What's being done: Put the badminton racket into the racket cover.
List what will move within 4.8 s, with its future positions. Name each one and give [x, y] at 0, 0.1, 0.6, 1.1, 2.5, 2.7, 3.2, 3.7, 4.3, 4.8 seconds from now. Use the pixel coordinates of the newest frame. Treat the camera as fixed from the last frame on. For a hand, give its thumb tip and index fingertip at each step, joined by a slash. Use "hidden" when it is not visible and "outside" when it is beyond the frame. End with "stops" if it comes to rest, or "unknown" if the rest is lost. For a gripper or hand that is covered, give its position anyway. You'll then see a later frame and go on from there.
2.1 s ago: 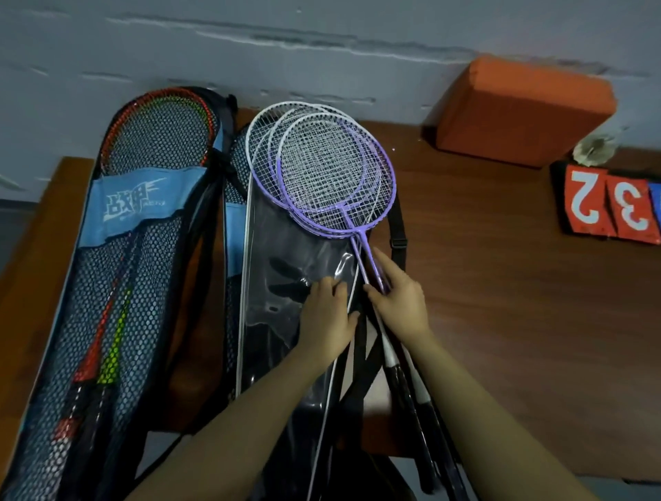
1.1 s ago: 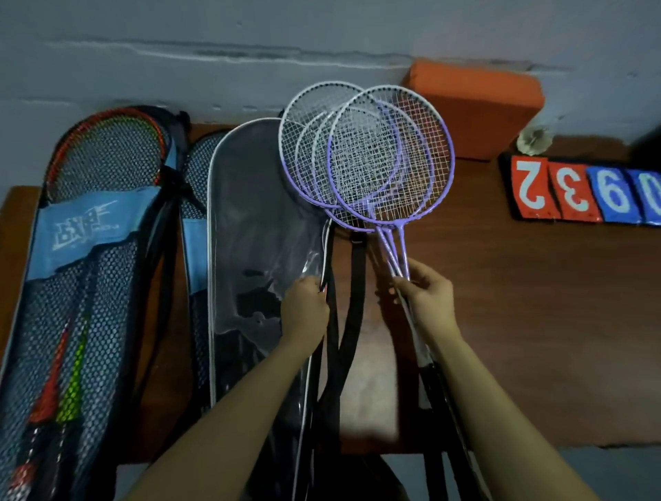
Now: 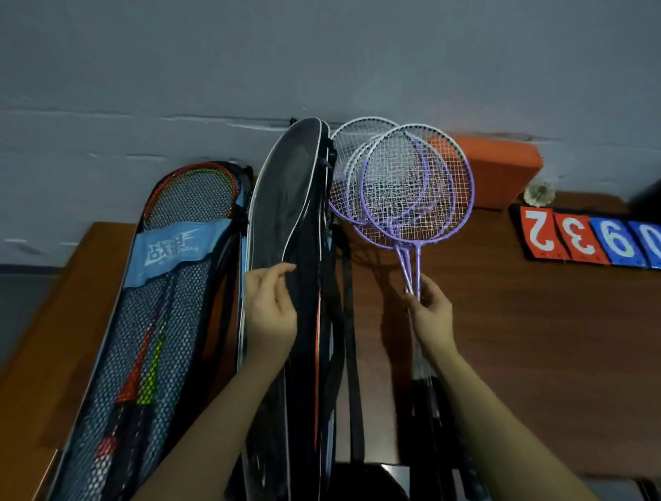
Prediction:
black racket cover with clear front: [287, 310] [283, 312] [287, 312] [289, 310] [292, 320] [295, 323] [342, 322] [341, 318] [345, 335] [328, 304]
pair of purple and white badminton rackets: [415, 269] [404, 269] [403, 291] [389, 287] [404, 297] [428, 295] [444, 335] [430, 372] [377, 323] [349, 284]
pair of purple and white badminton rackets: [403, 263] [393, 267] [389, 296] [386, 296] [395, 298] stops
left hand: [277, 280]/[287, 264] [278, 282]/[286, 265] [292, 284]/[296, 266] [297, 294]/[296, 265] [316, 267]/[317, 242] [326, 271]/[327, 246] [355, 261]/[350, 238] [359, 254]/[356, 234] [359, 285]/[359, 261] [320, 267]/[323, 243]
right hand: [407, 294]/[409, 273] [398, 295]/[400, 275] [405, 315]/[402, 299] [395, 294]/[390, 281] [405, 317]/[403, 298] [421, 321]/[427, 299] [445, 367]/[444, 344] [442, 411]/[431, 388] [381, 355]/[378, 326] [357, 312]/[355, 284]

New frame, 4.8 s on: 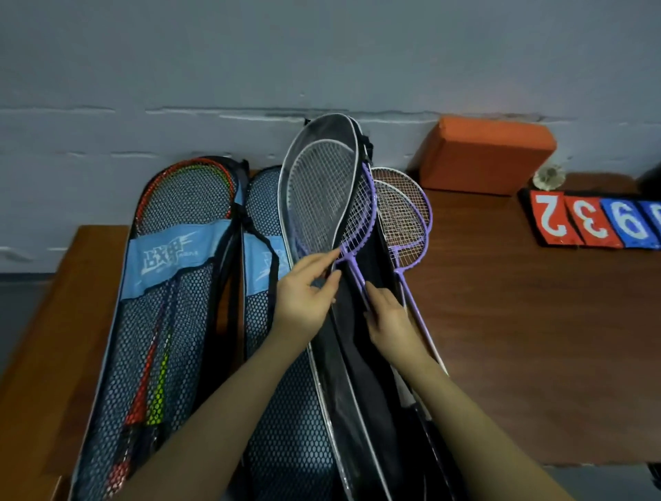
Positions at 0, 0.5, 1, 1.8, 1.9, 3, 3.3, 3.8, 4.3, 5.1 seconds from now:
black racket cover with clear front: [346, 310] [344, 333] [363, 352] [368, 390] [369, 396] [394, 432] [391, 423] [425, 388] [419, 343] [376, 290]
pair of purple and white badminton rackets: [362, 284] [375, 310] [397, 338] [390, 375] [389, 379] [387, 387] [393, 396] [423, 360] [416, 323] [382, 290]
left hand: [335, 271]/[336, 244] [393, 316]/[378, 275] [442, 497]/[408, 435] outside/[400, 479] outside/[398, 480] outside outside/[408, 497] [474, 497]/[465, 441] [473, 432]/[451, 398] [392, 243]/[381, 227]
right hand: [372, 313]/[367, 283] [417, 394]/[409, 368] outside/[461, 463] outside outside outside/[456, 494] outside/[444, 489] outside/[514, 466] [502, 422]/[497, 387] [409, 258]/[409, 243]

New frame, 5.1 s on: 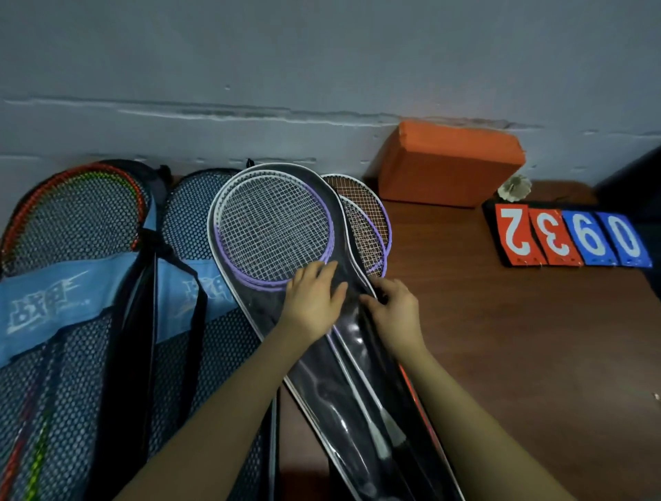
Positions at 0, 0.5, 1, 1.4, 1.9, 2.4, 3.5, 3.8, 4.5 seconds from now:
black racket cover with clear front: [325, 336] [336, 362] [361, 402] [373, 431] [367, 439] [358, 424] [343, 406] [345, 398] [362, 395]
pair of purple and white badminton rackets: [333, 336] [336, 362] [344, 405] [352, 427] [350, 443] [344, 427] [345, 406] [345, 398] [362, 395]
left hand: [343, 280]/[332, 256] [327, 263]/[303, 245] [330, 336]/[318, 306] [338, 336]/[290, 298] [326, 355]/[299, 306] [319, 318]/[289, 280] [364, 343]/[357, 331] [362, 345]/[366, 320] [354, 308]/[347, 297]
right hand: [363, 296]/[364, 276] [354, 331]/[344, 313] [372, 298]/[379, 266] [355, 328]/[347, 315] [341, 317]/[340, 299] [360, 346]/[359, 342] [379, 350]/[374, 349] [389, 343]/[383, 341] [443, 388]/[434, 385]

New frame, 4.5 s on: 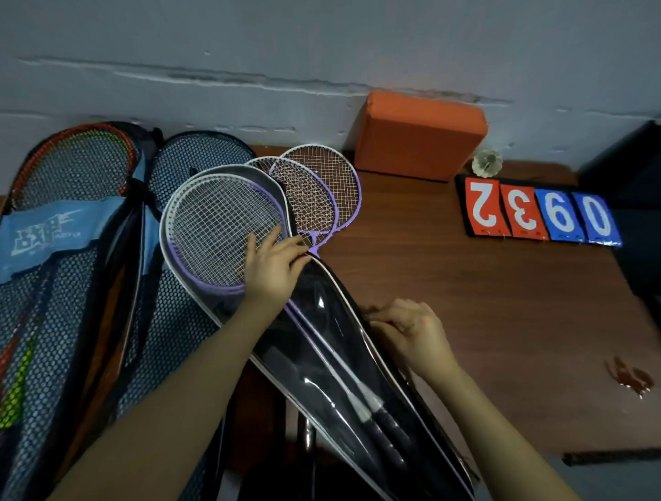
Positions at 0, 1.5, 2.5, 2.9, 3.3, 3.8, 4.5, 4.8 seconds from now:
black racket cover with clear front: [305, 325] [318, 353] [311, 334] [313, 317] [302, 319] [311, 328] [302, 344] [229, 328]
pair of purple and white badminton rackets: [305, 325] [304, 336] [310, 325] [312, 313] [298, 308] [296, 307] [282, 310] [201, 285]
left hand: [307, 254]/[304, 245] [381, 367]/[381, 361] [432, 404]/[432, 402] [439, 381]/[439, 371] [365, 416]/[333, 385] [356, 409]/[318, 375] [318, 445]/[300, 410] [200, 424]/[195, 396]
right hand: [373, 319]/[367, 318] [406, 396]/[402, 394] [471, 446]/[468, 448] [502, 467]/[498, 465] [426, 409]/[418, 369] [396, 391]/[386, 356] [394, 433]/[387, 392] [287, 413]/[284, 375]

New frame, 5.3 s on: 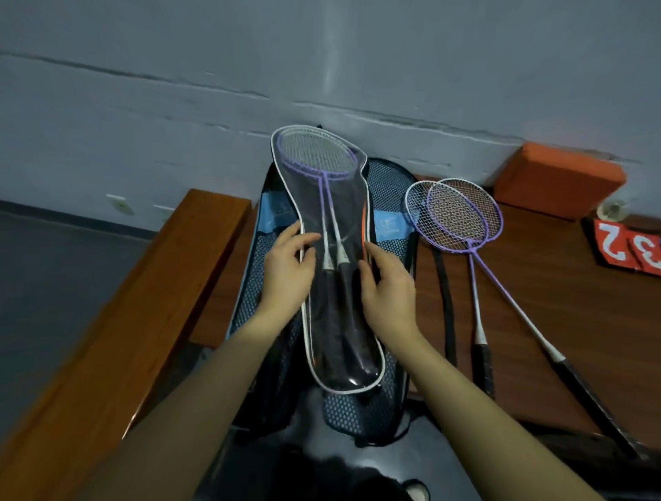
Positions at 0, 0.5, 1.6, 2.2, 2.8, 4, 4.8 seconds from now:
black racket cover with clear front: [333, 253] [299, 263] [281, 268] [278, 262] stops
pair of purple and white badminton rackets: [328, 212] [300, 226] [287, 240] [283, 236] stops
blue and black mesh racket cover: [387, 294] [387, 294] [387, 294] [378, 285] [408, 293] [411, 294] [423, 300]
left hand: [312, 248]/[320, 233] [261, 267]/[259, 245] [260, 287]/[257, 264] [390, 313]/[386, 300] [428, 291]/[415, 277] [414, 268]/[414, 254] [420, 262]/[424, 250]
right hand: [364, 260]/[365, 240] [317, 269]/[336, 244] [303, 294]/[308, 277] [402, 314]/[414, 306] [444, 311]/[438, 294] [439, 281]/[434, 263] [466, 283]/[461, 269]

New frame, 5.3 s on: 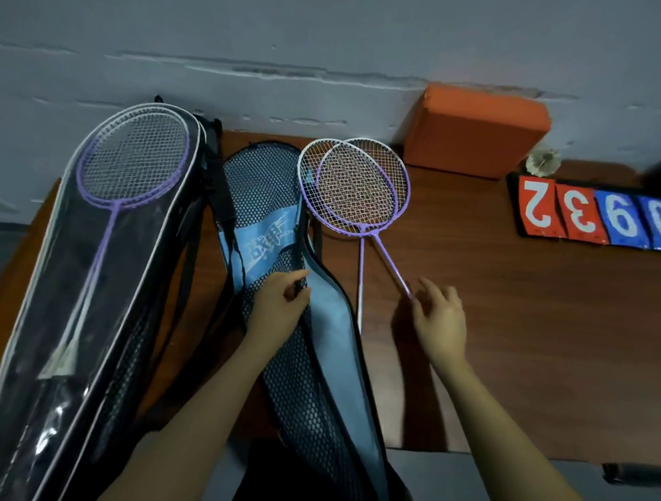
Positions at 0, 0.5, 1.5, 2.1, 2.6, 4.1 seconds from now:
pair of purple and white badminton rackets: [378, 267] [378, 266] [367, 262] [368, 267] [399, 260] [438, 306]
blue and black mesh racket cover: [299, 320] [301, 321] [263, 316] [277, 322] [315, 322] [363, 295]
left hand: [306, 283]/[308, 263] [293, 283]/[299, 264] [272, 286]/[279, 266] [298, 291]/[300, 268] [328, 286]/[329, 264] [393, 270]/[382, 226]
right hand: [414, 301]/[420, 280] [401, 308]/[398, 289] [355, 309]/[372, 292] [368, 314]/[367, 298] [407, 306]/[404, 291] [461, 344]/[452, 336]

